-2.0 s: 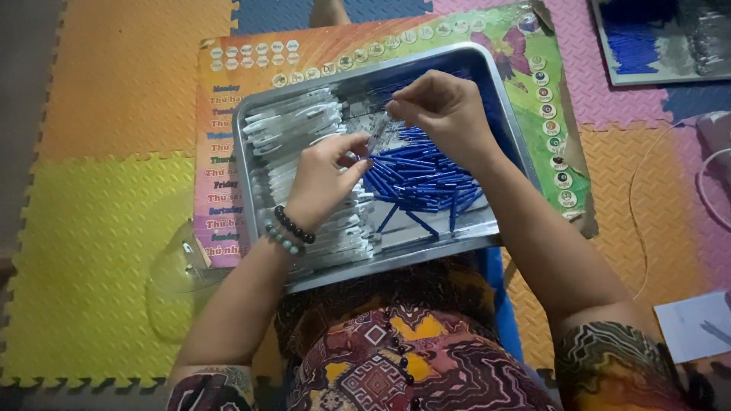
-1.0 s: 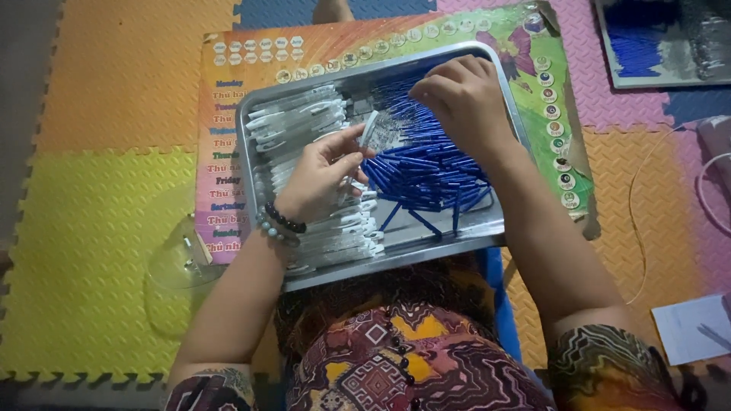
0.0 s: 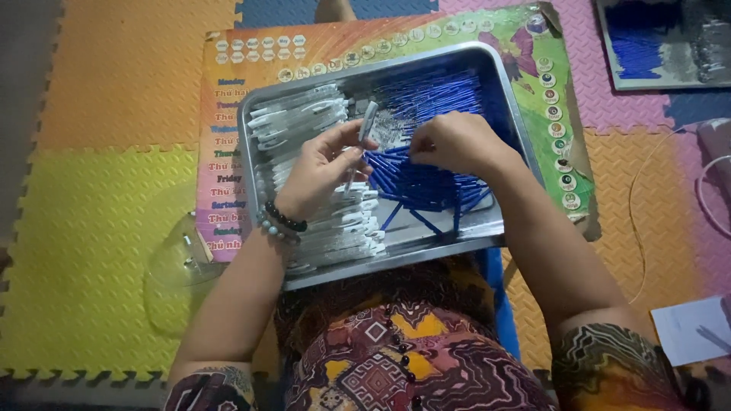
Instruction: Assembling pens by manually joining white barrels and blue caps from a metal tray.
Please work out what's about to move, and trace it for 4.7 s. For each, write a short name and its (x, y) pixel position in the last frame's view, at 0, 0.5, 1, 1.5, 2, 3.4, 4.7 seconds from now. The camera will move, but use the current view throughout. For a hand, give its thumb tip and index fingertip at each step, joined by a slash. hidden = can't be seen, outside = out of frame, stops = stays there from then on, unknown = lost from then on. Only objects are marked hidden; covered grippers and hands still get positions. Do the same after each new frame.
white translucent pen barrel: (362, 139) (369, 148) (371, 150) (378, 162) (377, 151) stops
short blue pen cap: hidden (410, 105) (401, 112) (401, 132) (401, 116) (396, 127) (393, 123)
left hand: (358, 148)/(366, 119) (362, 158)/(372, 131) (364, 160)/(374, 134) (364, 173)/(379, 151) (371, 169)/(382, 141) stops
right hand: (416, 156)/(417, 155) (414, 127)/(400, 100) (413, 118)/(395, 102) (405, 135)/(402, 127) (407, 103)/(416, 98) (400, 117)/(406, 127) (400, 113)/(399, 119)

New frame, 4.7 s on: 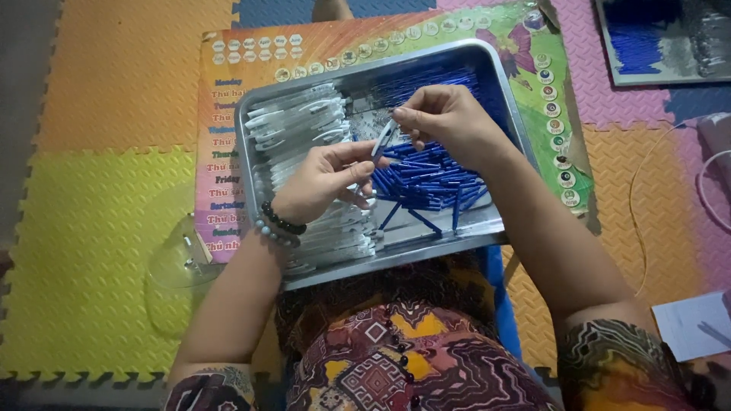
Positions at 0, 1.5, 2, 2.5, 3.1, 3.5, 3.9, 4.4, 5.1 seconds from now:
white translucent pen barrel: (377, 153) (357, 139) (167, 195) hidden hidden hidden hidden hidden hidden
white translucent pen barrel: hidden hidden hidden hidden hidden hidden (318, 135) (357, 145) (387, 166)
left hand: (370, 165)/(379, 141) (354, 145)/(362, 133) (169, 207)/(164, 202) (205, 134)/(201, 125) (307, 168)/(314, 159) (320, 170)/(322, 159) (321, 157)/(327, 153) (357, 159)/(363, 131) (385, 182)/(388, 159)
right hand: (398, 113)/(397, 120) (411, 102)/(401, 92) (400, 131)/(396, 128) (379, 139)/(389, 135) (393, 117)/(392, 114) (394, 110)/(393, 104) (408, 107)/(403, 104) (436, 87)/(434, 89) (406, 129)/(400, 128)

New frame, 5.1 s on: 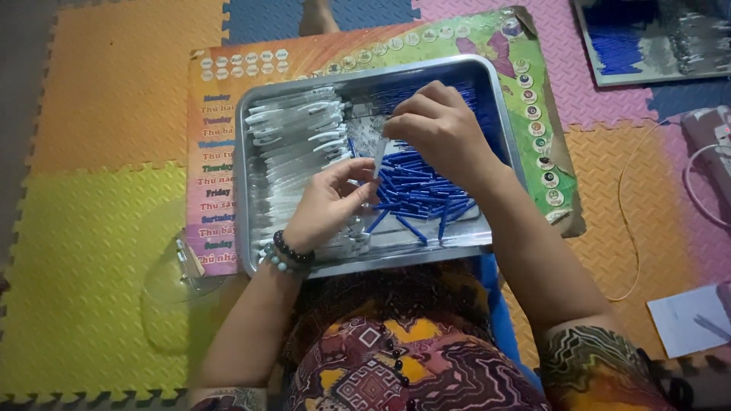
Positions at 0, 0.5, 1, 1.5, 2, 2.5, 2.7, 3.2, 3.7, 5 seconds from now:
white translucent pen barrel: (376, 169) (371, 178) (367, 176) (365, 174) (373, 177) (376, 183) (369, 177) (370, 176) (366, 179) (363, 193)
thin blue ink refill: hidden hidden hidden hidden (393, 127) hidden hidden hidden hidden (430, 92)
left hand: (375, 186)/(377, 162) (372, 184)/(373, 157) (368, 181)/(367, 152) (366, 181)/(365, 152) (373, 191)/(376, 160) (372, 198)/(384, 170) (369, 184)/(371, 156) (369, 182)/(370, 152) (366, 183)/(350, 122) (366, 170)/(381, 157)
right hand: (393, 132)/(387, 131) (428, 141)/(433, 138) (433, 122)/(423, 116) (437, 119)/(411, 102) (396, 120)/(397, 118) (392, 134)/(380, 113) (402, 151)/(405, 148) (409, 165)/(407, 159) (416, 175)/(415, 171) (463, 61)/(455, 61)

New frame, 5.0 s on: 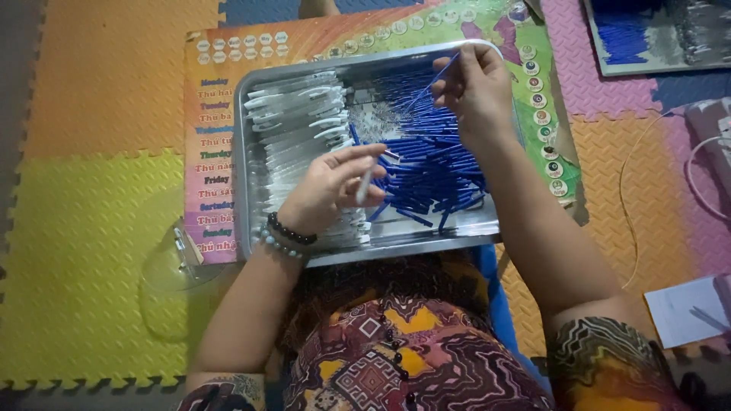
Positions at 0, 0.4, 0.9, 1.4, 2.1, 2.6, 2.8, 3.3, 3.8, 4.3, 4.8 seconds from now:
white translucent pen barrel: (364, 183) (352, 179) (380, 178) (376, 171) (361, 166) (366, 167) (367, 167) (377, 176) stops
thin blue ink refill: (434, 80) (443, 65) (413, 86) hidden hidden hidden hidden hidden hidden hidden hidden
short blue pen cap: hidden hidden hidden hidden (390, 155) (385, 107) (383, 114) (392, 122) (391, 126) (386, 127) hidden
left hand: (367, 159)/(383, 146) (356, 160)/(369, 142) (377, 180)/(377, 137) (377, 180)/(378, 135) (355, 153)/(333, 98) (368, 163)/(354, 118) (372, 167)/(360, 120) (379, 186)/(382, 140) (381, 180)/(382, 145) stops
right hand: (468, 47)/(461, 48) (446, 56)/(452, 43) (430, 68)/(435, 48) (393, 117)/(385, 97) (390, 169)/(396, 164) (404, 103)/(396, 100) (401, 110)/(392, 105) (399, 106)/(396, 98) (396, 113)/(391, 103) (392, 119)/(384, 117) (388, 132)/(384, 131)

